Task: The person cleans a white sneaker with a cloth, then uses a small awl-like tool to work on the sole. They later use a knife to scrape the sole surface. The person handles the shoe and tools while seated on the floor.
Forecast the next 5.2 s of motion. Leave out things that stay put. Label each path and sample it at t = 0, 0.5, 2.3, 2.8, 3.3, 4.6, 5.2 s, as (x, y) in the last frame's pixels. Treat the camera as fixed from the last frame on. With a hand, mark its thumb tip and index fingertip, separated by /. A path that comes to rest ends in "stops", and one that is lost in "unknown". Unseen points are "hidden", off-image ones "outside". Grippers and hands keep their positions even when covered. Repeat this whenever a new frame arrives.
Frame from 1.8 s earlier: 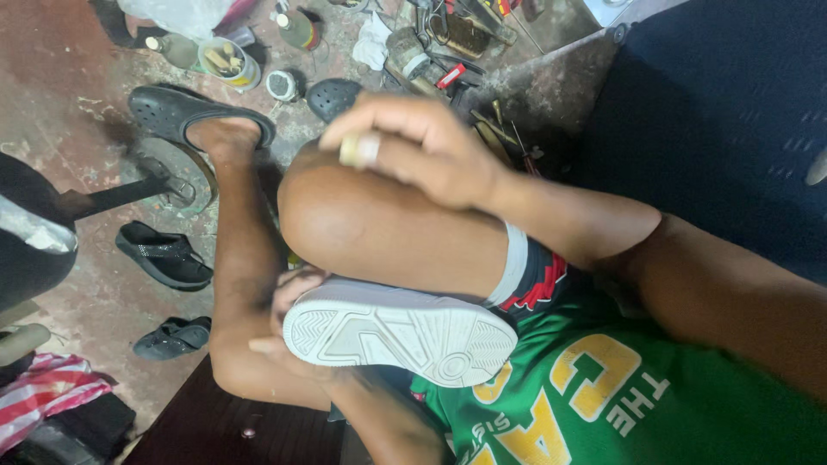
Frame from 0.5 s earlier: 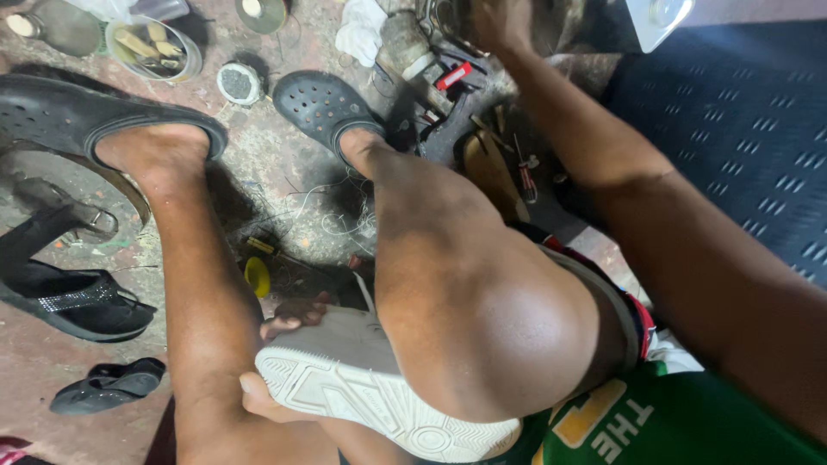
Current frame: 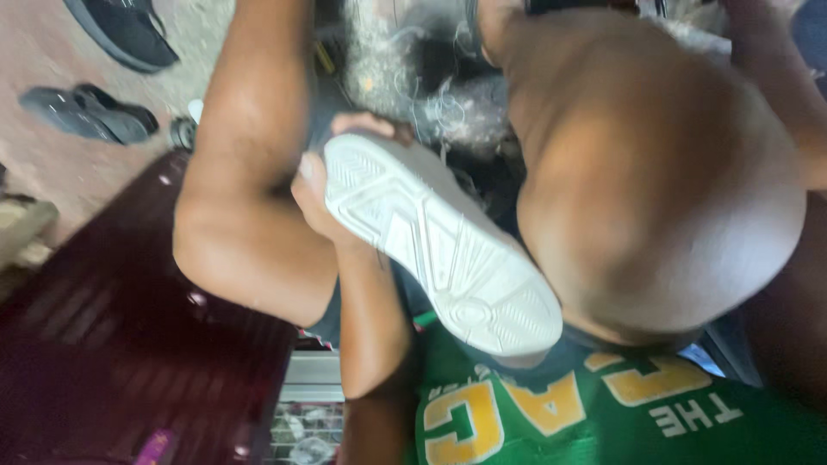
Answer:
white sneaker: (437, 245) (401, 307) (413, 151) (410, 132) (391, 171) (471, 343) (444, 396)
left hand: (299, 166)/(372, 136) (227, 301)/(299, 218) outside outside outside (296, 285)/(384, 236) (303, 395)/(363, 318)

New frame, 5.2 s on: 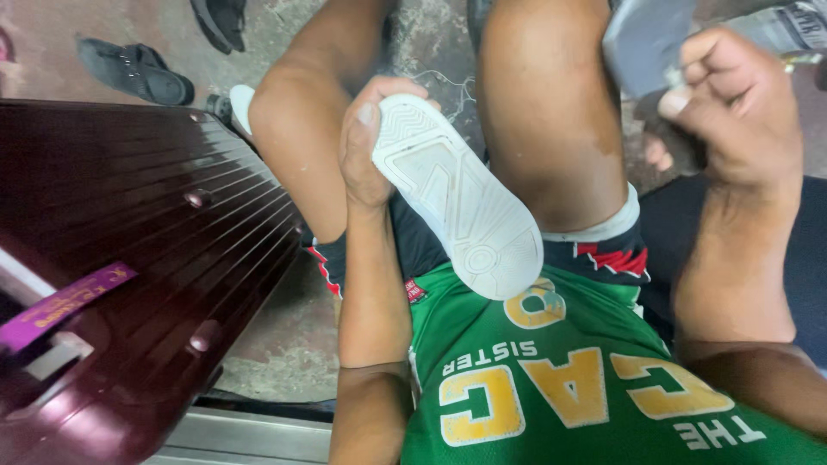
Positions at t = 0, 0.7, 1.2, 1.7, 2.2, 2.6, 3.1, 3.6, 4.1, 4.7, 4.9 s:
white sneaker: (455, 196) (460, 189) (462, 194) (468, 183) (477, 182) stops
curved steel knife: (662, 84) (545, 169) (537, 168) (675, 153) (641, 212) (626, 214) (617, 225) (606, 246) (605, 245) (624, 227) (622, 228)
left hand: (360, 110)/(415, 96) (411, 127)/(434, 91) (403, 114)/(437, 88) (412, 60)/(415, 105) (398, 85)/(451, 96) (400, 84)/(453, 95) (399, 84)/(449, 94) (415, 83)/(456, 99) (422, 85)/(459, 104) (407, 79)/(450, 88) (403, 77)/(445, 85)
right hand: (663, 105)/(664, 87) (596, 194)/(581, 144) (496, 176)/(459, 157) (801, 129)/(671, 177) (650, 214)/(614, 244) (624, 220)/(602, 247) (616, 235)/(597, 252) (613, 265)/(574, 269) (597, 245)/(584, 273) (625, 238)/(595, 253) (626, 243)/(590, 255)

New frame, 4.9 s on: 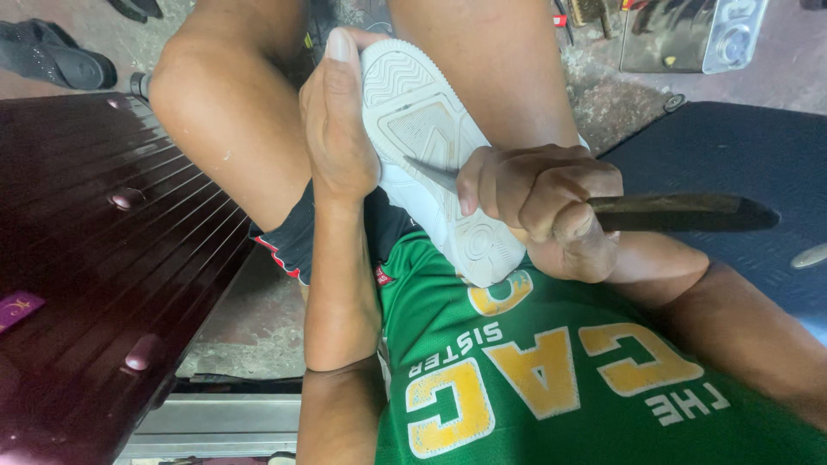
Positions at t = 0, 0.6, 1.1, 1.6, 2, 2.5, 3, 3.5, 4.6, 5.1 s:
white sneaker: (437, 160) (439, 140) (442, 138) (446, 135) (448, 137) (460, 142) (441, 155) (435, 153) (438, 155) (443, 153)
curved steel knife: (581, 209) (509, 307) (504, 304) (492, 300) (483, 300) (492, 296) (619, 180) (602, 181) (601, 195) (603, 215)
left hand: (331, 46)/(387, 52) (322, 40)/(388, 60) (319, 39)/(389, 59) (314, 44)/(393, 62) (313, 44)/(389, 58) (333, 47)/(406, 61) (316, 42)/(401, 56) (310, 45)/(397, 58) (319, 47)/(397, 64) (331, 46)/(403, 63)
right hand: (584, 230)/(551, 239) (462, 359)/(503, 311) (454, 351)/(485, 307) (444, 355)/(474, 305) (430, 340)/(473, 296) (441, 345)/(479, 298) (672, 193)/(581, 229) (632, 181)/(566, 223) (651, 202)/(554, 232) (638, 237)/(557, 254)

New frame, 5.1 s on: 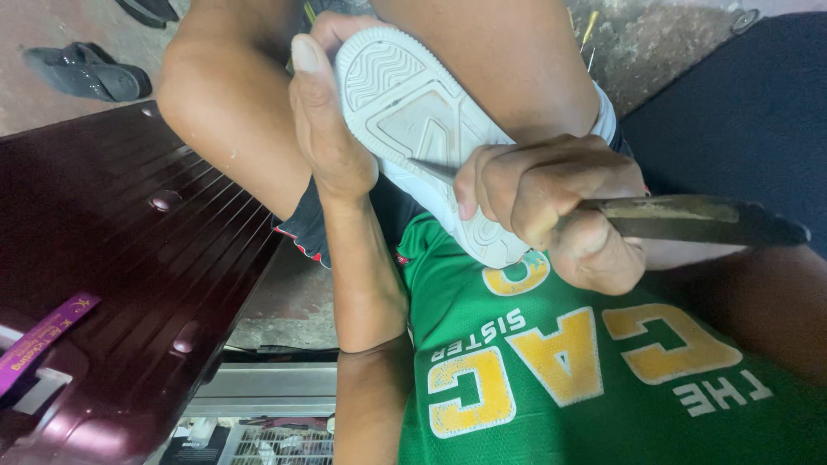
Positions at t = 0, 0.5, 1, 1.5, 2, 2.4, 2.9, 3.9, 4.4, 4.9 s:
white sneaker: (429, 145) (427, 140) (435, 128) (439, 129) (437, 128) (439, 127) (456, 133) (429, 145) stops
curved steel knife: (581, 213) (563, 255) (518, 301) (514, 304) (497, 302) (486, 306) (486, 309) (591, 182) (597, 154) (599, 202)
left hand: (290, 54)/(379, 52) (283, 53)/(375, 52) (282, 56)/(373, 50) (284, 58)/(373, 52) (285, 62)/(371, 55) (305, 69)/(365, 57) (356, 118)/(373, 72) (284, 63)/(375, 53) (277, 63)/(372, 51) (275, 58)/(370, 53)
right hand: (603, 247)/(544, 251) (569, 302)/(539, 270) (471, 370)/(504, 307) (468, 372)/(498, 310) (457, 370)/(479, 306) (446, 374)/(475, 303) (443, 363)/(473, 300) (617, 219)/(551, 231) (639, 146)/(552, 207) (614, 221)/(564, 247)

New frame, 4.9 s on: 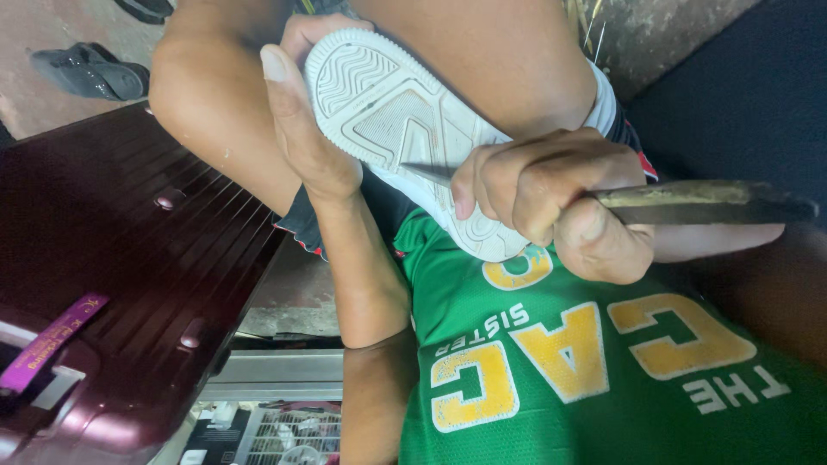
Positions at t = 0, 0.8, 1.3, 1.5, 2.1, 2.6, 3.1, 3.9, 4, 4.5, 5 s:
white sneaker: (413, 142) (415, 144) (418, 142) (419, 147) (422, 148) (380, 172) (355, 182) (371, 173) (366, 174) (367, 169) (377, 168)
curved steel knife: (581, 203) (565, 195) (571, 200) (563, 195) (574, 166) (597, 205) (410, 222) (426, 164) (427, 171) (420, 181) (427, 175)
left hand: (257, 64)/(357, 52) (267, 63)/(362, 52) (267, 63)/(359, 52) (268, 61)/(362, 53) (271, 61)/(363, 53) (200, 122)/(294, 80) (233, 103)/(279, 111) (243, 105)/(305, 95) (233, 113)/(302, 92) (248, 76)/(297, 80) (274, 58)/(300, 68)
right hand: (590, 224)/(552, 247) (586, 217)/(539, 230) (583, 233)/(537, 238) (582, 226)/(539, 230) (552, 179)/(558, 215) (501, 236)/(496, 216) (384, 222)/(370, 189) (395, 187)/(405, 160) (399, 189)/(395, 157) (407, 193)/(384, 166) (417, 183)/(388, 161)

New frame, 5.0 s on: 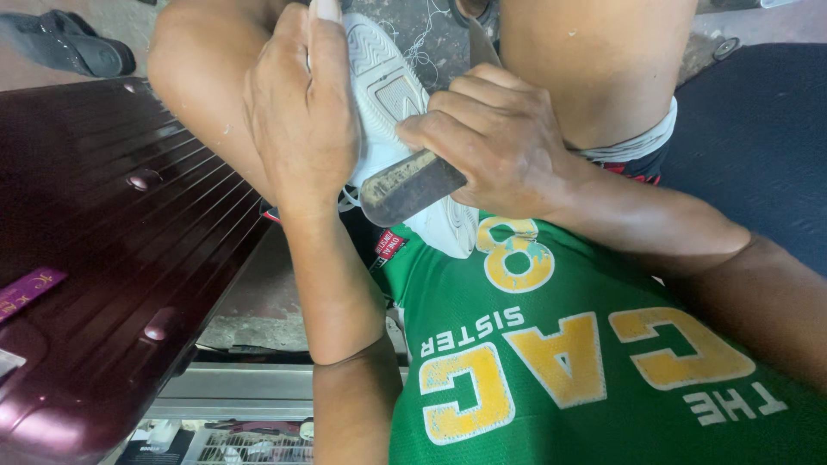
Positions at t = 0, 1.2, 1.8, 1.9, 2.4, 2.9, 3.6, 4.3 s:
white sneaker: (398, 139) (397, 127) (424, 131) (426, 127) (430, 121) (433, 124) (436, 124) (430, 121)
curved steel knife: (446, 152) (589, 138) (621, 165) (620, 164) (621, 168) (608, 196) (621, 175) (597, 264)
left hand: (317, 5)/(330, 29) (262, 27)/(343, 35) (289, 12)/(376, 28) (292, 1)/(381, 24) outside/(386, 18) outside/(390, 24) (313, 4)/(379, 26) (302, 1)/(379, 22)
right hand: (432, 162)/(411, 132) (692, 130)/(570, 193) (736, 180)/(584, 203) (710, 181)/(576, 201) (641, 192)/(563, 203) (615, 214)/(543, 217) (632, 179)/(558, 200) (624, 342)/(540, 276)

